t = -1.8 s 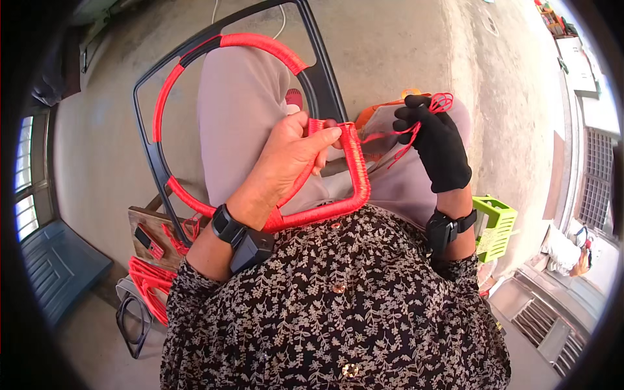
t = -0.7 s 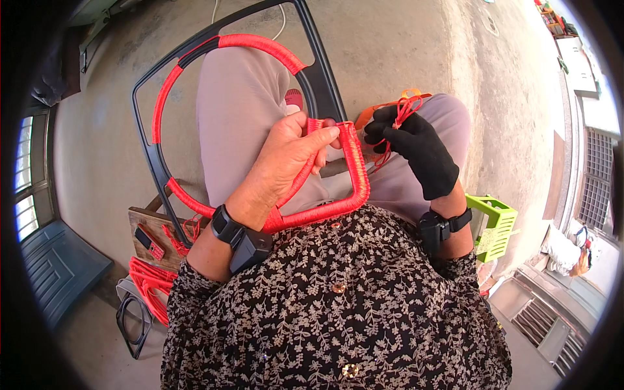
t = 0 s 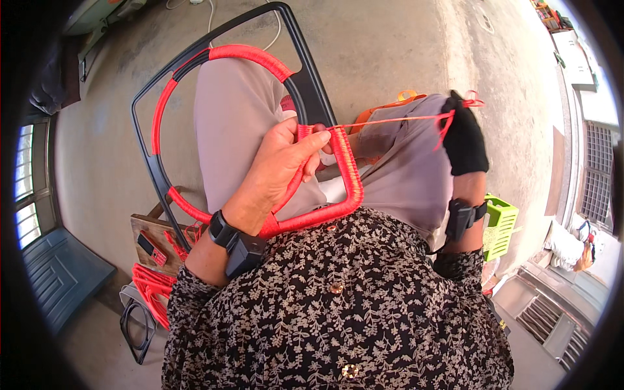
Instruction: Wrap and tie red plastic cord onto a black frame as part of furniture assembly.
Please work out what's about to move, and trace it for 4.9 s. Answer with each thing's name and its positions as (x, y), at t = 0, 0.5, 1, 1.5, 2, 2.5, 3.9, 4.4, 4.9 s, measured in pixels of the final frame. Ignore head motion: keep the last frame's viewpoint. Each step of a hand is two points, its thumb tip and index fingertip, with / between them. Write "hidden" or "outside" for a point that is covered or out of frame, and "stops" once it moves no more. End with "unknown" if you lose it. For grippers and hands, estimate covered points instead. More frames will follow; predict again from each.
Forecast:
small bundle of red plastic cord: (458, 109) (364, 156) (346, 115) (346, 110) (355, 108) (351, 122) (362, 131) (371, 102) (444, 153)
right hand: (461, 105)/(449, 94) (366, 167)/(359, 151) (344, 126)/(344, 90) (346, 122)/(341, 98) (344, 118)/(340, 91) (343, 125)/(329, 117) (359, 135)/(351, 138) (357, 113)/(360, 119) (458, 118)/(451, 119)

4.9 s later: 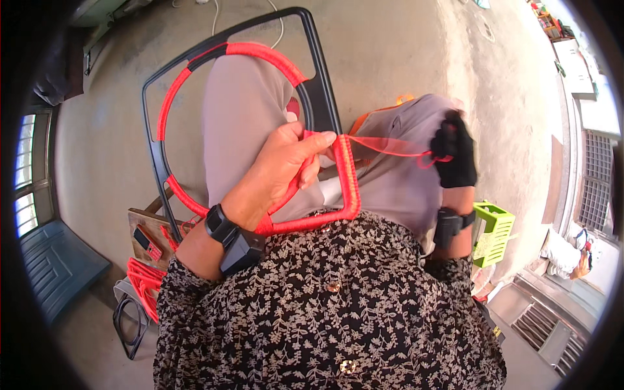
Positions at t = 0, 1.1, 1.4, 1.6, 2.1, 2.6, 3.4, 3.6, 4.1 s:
small bundle of red plastic cord: (439, 156) (301, 127) (324, 132) (334, 140) (328, 135) (322, 137) (326, 137) (320, 132) (324, 122)
left hand: (328, 133)/(324, 142) (299, 123)/(312, 125) (315, 127)/(322, 123) (317, 136)/(319, 126) (320, 137)/(320, 127) (323, 146)/(322, 134) (321, 140)/(322, 134) (322, 137)/(323, 131) (321, 133)/(321, 125)
right hand: (454, 121)/(447, 122) (328, 179)/(310, 137) (356, 165)/(351, 131) (369, 125)/(355, 126) (337, 136)/(335, 152) (335, 145)/(333, 157) (339, 144)/(327, 148) (341, 141)/(329, 147) (405, 104)/(396, 104)

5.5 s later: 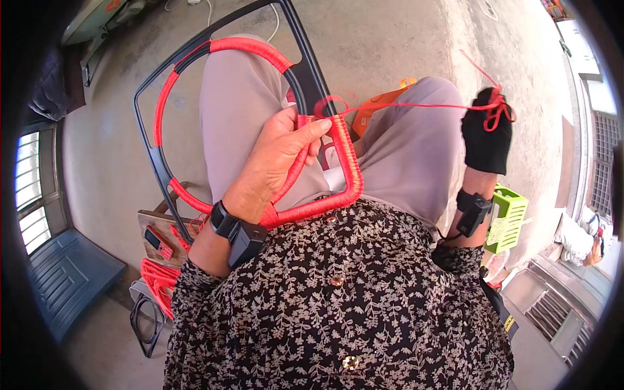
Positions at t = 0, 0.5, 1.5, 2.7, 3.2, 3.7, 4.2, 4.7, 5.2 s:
small bundle of red plastic cord: (497, 101) (414, 97) (405, 100) (383, 126) (367, 140) (358, 146) (354, 142) (353, 142) (349, 142)
right hand: (480, 99)/(476, 96) (422, 90)/(407, 85) (394, 106)/(387, 100) (380, 130)/(371, 123) (361, 149)/(352, 142) (352, 153)/(343, 147) (347, 148)/(341, 144) (344, 147)/(338, 144) (342, 145)/(336, 143)

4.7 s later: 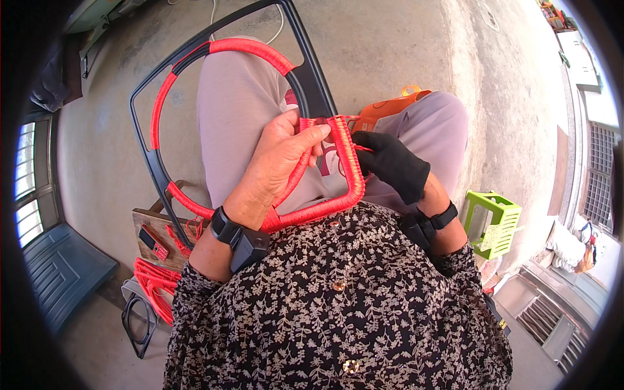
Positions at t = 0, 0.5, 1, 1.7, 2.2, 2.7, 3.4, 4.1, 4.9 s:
small bundle of red plastic cord: (357, 148) (352, 148) (330, 139) (335, 130) (389, 101) (423, 93) (397, 79) (388, 84) (370, 112)
left hand: (326, 126)/(323, 127) (326, 129)/(323, 128) (332, 143)/(331, 131) (318, 134)/(325, 119) (311, 119)/(320, 112) (324, 118)/(328, 122) (336, 123)/(333, 132) (339, 128)/(336, 134) (341, 126)/(338, 132)
right hand: (348, 153)/(342, 150) (346, 151)/(340, 148) (337, 144)/(334, 133) (348, 130)/(338, 107) (384, 105)/(385, 94) (427, 91)/(415, 86) (390, 95)/(372, 93) (391, 91)/(395, 106) (358, 115)/(359, 132)

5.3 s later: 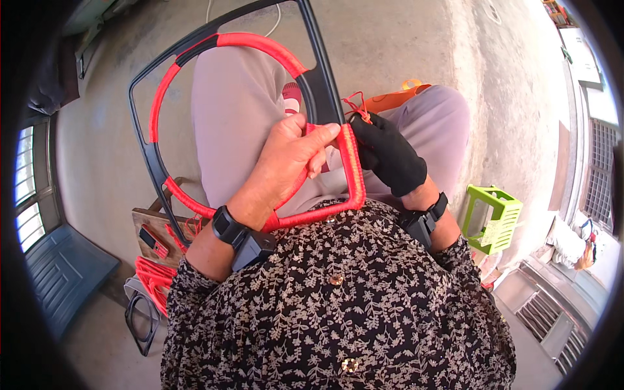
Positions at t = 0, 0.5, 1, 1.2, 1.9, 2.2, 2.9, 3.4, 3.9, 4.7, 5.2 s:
black frame partly wrapped in red: (241, 120) (240, 116) (232, 119) (227, 121) (231, 119) (223, 129) (233, 138) (238, 135) (242, 136) (243, 131) (242, 131)
small bundle of red plastic cord: (365, 114) (442, 104) (423, 92) (413, 90) (438, 100) (423, 96) (392, 92) (372, 117) (390, 106) (309, 105) (303, 111)
left hand: (336, 128)/(330, 135) (319, 108)/(324, 119) (300, 107)/(311, 119) (296, 107)/(307, 121) (294, 109)/(313, 124) (285, 113)/(310, 127) (295, 115)/(316, 135) (308, 114)/(319, 126) (318, 137)/(320, 146) (313, 126)/(322, 118) (307, 122)/(317, 113)
right hand: (352, 122)/(348, 136) (426, 114)/(422, 104) (418, 99)/(407, 89) (405, 94)/(394, 90) (441, 106)/(424, 106) (424, 101)/(410, 100) (398, 89)/(389, 87) (378, 107)/(367, 102) (397, 103)/(388, 104) (345, 113)/(339, 106) (350, 123)/(338, 120)

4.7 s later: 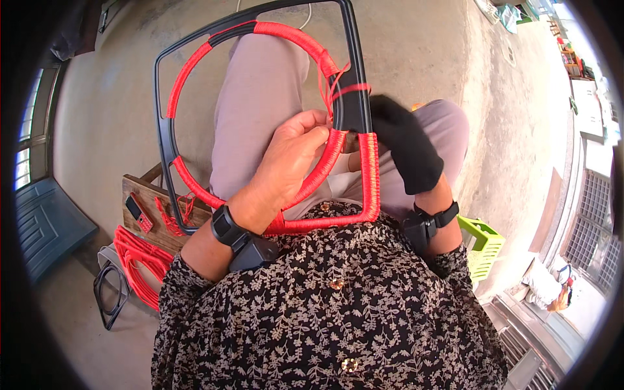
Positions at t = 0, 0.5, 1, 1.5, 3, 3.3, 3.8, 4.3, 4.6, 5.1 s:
small bundle of red plastic cord: (330, 105) (322, 110) (472, 156) (409, 141) (375, 128) (373, 134) (478, 165) (374, 147) (339, 134) (338, 138)
left hand: (329, 126)/(339, 121) (324, 121)/(335, 115) (330, 135)/(333, 147) (324, 131)/(326, 129) (331, 145)/(323, 142) (329, 143)/(326, 156) (313, 117)/(325, 131) (321, 129)/(330, 125) (326, 129)/(330, 121) (331, 128)/(327, 129)
right hand: (362, 120)/(356, 112) (364, 131)/(353, 126) (493, 157)/(475, 141) (401, 152)/(396, 117) (362, 135)/(359, 142) (359, 140)/(361, 151) (494, 146)/(487, 138) (367, 168)/(362, 160) (331, 136)/(333, 115) (336, 141)/(340, 113)

